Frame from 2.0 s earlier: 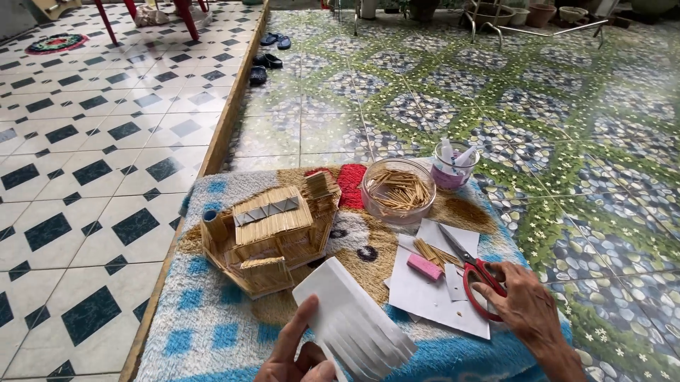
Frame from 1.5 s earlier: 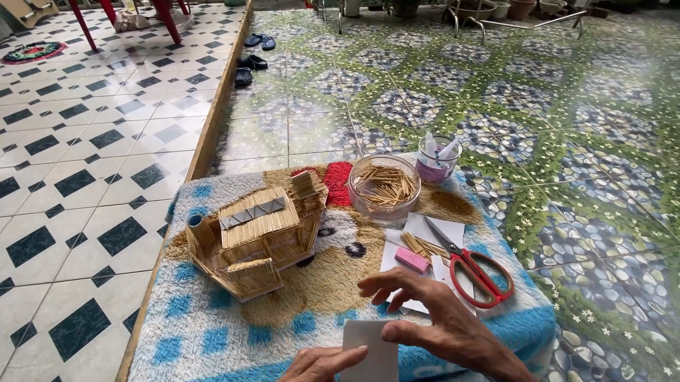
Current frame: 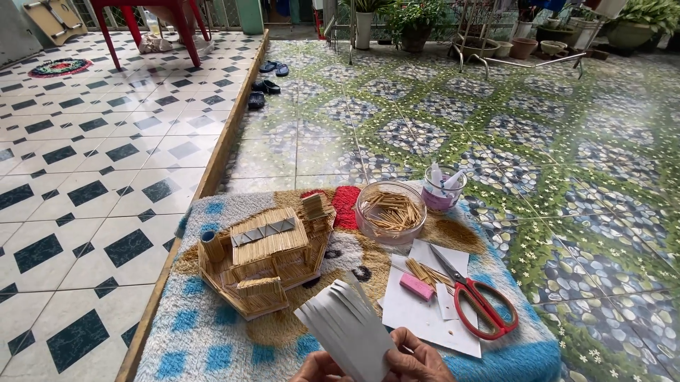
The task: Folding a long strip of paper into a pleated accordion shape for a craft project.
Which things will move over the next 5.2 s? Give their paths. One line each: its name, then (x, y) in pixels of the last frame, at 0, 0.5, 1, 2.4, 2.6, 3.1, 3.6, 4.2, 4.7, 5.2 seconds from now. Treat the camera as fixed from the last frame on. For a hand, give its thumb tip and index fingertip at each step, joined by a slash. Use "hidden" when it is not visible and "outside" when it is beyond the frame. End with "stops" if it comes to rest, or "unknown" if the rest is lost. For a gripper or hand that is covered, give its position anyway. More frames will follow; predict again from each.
fringed white and green paper: (346, 331) (342, 338) (347, 351) (362, 344) (359, 346) (358, 352) (357, 353) stops
right hand: (390, 347)/(394, 341) (381, 358)/(381, 353) (380, 360)/(373, 361) (371, 313)/(372, 314) (351, 315)/(356, 319) (356, 323)/(353, 328) (355, 325)/(352, 328) (351, 322)/(352, 325) (352, 325)/(352, 329) (358, 334)/(355, 336)

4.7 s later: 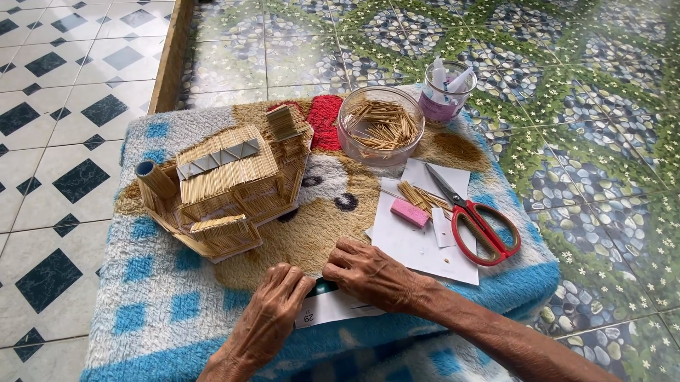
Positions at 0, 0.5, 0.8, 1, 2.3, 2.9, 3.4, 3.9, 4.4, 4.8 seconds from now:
left hand: (306, 296)/(311, 285) (303, 307)/(310, 289) (297, 312)/(313, 282) (303, 313)/(319, 279) (287, 323)/(299, 290) (289, 323)/(299, 288) (298, 311)/(302, 286) (305, 292)/(305, 291) (311, 287)/(308, 288) (307, 291)/(305, 293)
right hand: (332, 273)/(333, 277) (339, 283)/(336, 284) (340, 286)/(340, 288) (346, 285)/(338, 286) (341, 289)/(322, 286) (336, 272)/(336, 279) (340, 282)/(333, 282) (331, 281)/(328, 282) (331, 281)/(327, 284) (336, 285)/(336, 287)

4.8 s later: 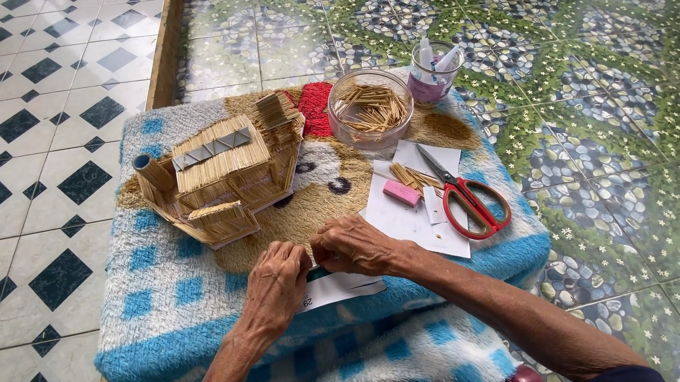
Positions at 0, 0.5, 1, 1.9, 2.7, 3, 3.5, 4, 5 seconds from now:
fringed white and green paper: (338, 285) (329, 289) (330, 290) (327, 290) (337, 288) (337, 293) (342, 297) (333, 299) (334, 296)
left hand: (303, 268)/(301, 270) (299, 272)/(298, 272) (295, 278)/(303, 274) (299, 287)/(308, 278) (298, 301)/(308, 277) (298, 303)/(306, 278) (305, 280)/(302, 282) (310, 284)/(309, 280) (304, 283)/(305, 287)
right hand: (330, 260)/(330, 262) (325, 259)/(324, 263) (321, 261)/(322, 265) (324, 274)/(315, 270) (323, 267)/(324, 265) (325, 270)/(322, 269) (327, 276)/(322, 274) (319, 282)/(328, 280) (330, 268)/(325, 254)

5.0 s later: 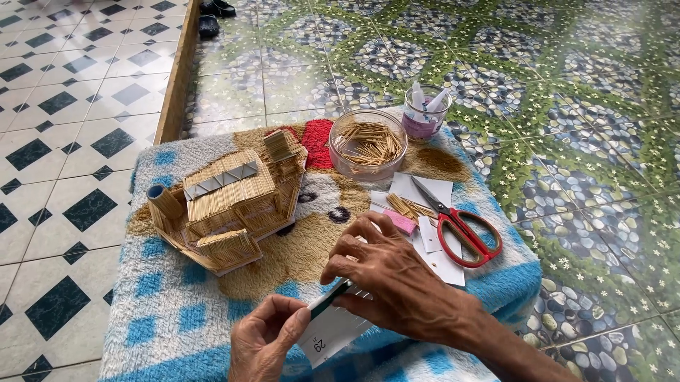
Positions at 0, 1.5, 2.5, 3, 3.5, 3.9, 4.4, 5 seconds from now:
fringed white and green paper: (335, 324) (339, 344) (326, 352) (317, 351) (316, 344) (341, 332) (323, 329) (304, 267)
left hand: (306, 311)/(307, 315) (319, 326)/(317, 330) (310, 328)/(314, 333) (310, 326)/(310, 331) (304, 320)/(313, 319) (307, 320)/(313, 318) (297, 316)/(303, 311) (282, 311)/(284, 302)
right hand: (332, 295)/(327, 282) (324, 323)/(335, 321) (314, 315)/(315, 317) (318, 333)/(309, 322) (323, 328)/(310, 316) (326, 310)/(324, 305) (321, 315)/(319, 301) (368, 299)/(386, 266)

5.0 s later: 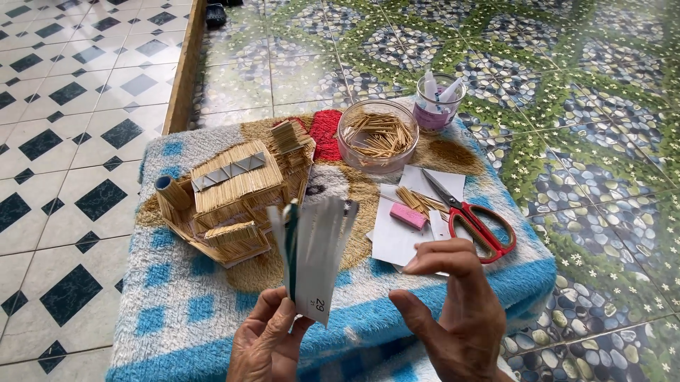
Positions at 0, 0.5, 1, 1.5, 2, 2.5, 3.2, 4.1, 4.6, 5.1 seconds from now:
fringed white and green paper: (312, 260) (339, 271) (359, 273) (361, 279) (359, 279) (367, 279) (363, 284) (361, 286) (334, 301) (339, 336)
left hand: (290, 303)/(293, 294) (319, 315)/(320, 307) (324, 322)/(320, 318) (333, 329)/(329, 329) (322, 332)/(319, 329) (332, 327)/(329, 335) (337, 316)/(326, 336) (336, 318)/(329, 331) (303, 317)/(304, 311) (322, 330)/(323, 325)
right hand: (381, 294)/(400, 261) (324, 303)/(323, 298) (329, 303)/(329, 308) (339, 296)/(334, 311) (319, 324)/(320, 319) (330, 311)/(358, 324) (332, 311)/(331, 322) (327, 316)/(328, 326) (380, 295)/(395, 236) (331, 317)/(330, 318)

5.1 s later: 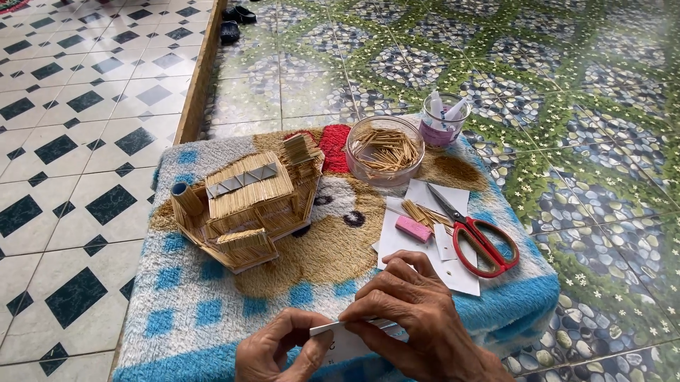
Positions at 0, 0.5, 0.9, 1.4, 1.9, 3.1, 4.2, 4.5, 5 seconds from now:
fringed white and green paper: (348, 341) (347, 350) (342, 352) (332, 355) (343, 350) (324, 275) (329, 278) (315, 280) (293, 303)
left hand: (330, 336)/(331, 331) (336, 334)/(334, 335) (335, 337)/(332, 341) (330, 337)/(324, 337) (326, 333)/(325, 332) (296, 313)/(299, 308) (332, 333)/(324, 338) (333, 331)/(325, 332) (312, 336)/(301, 317)
right hand: (343, 319)/(342, 321) (341, 324)/(339, 325) (348, 326)/(340, 329) (350, 342)/(336, 331) (351, 332)/(338, 323) (356, 339)/(369, 264) (336, 321)/(330, 304) (336, 317)/(343, 316) (332, 334)/(333, 325)

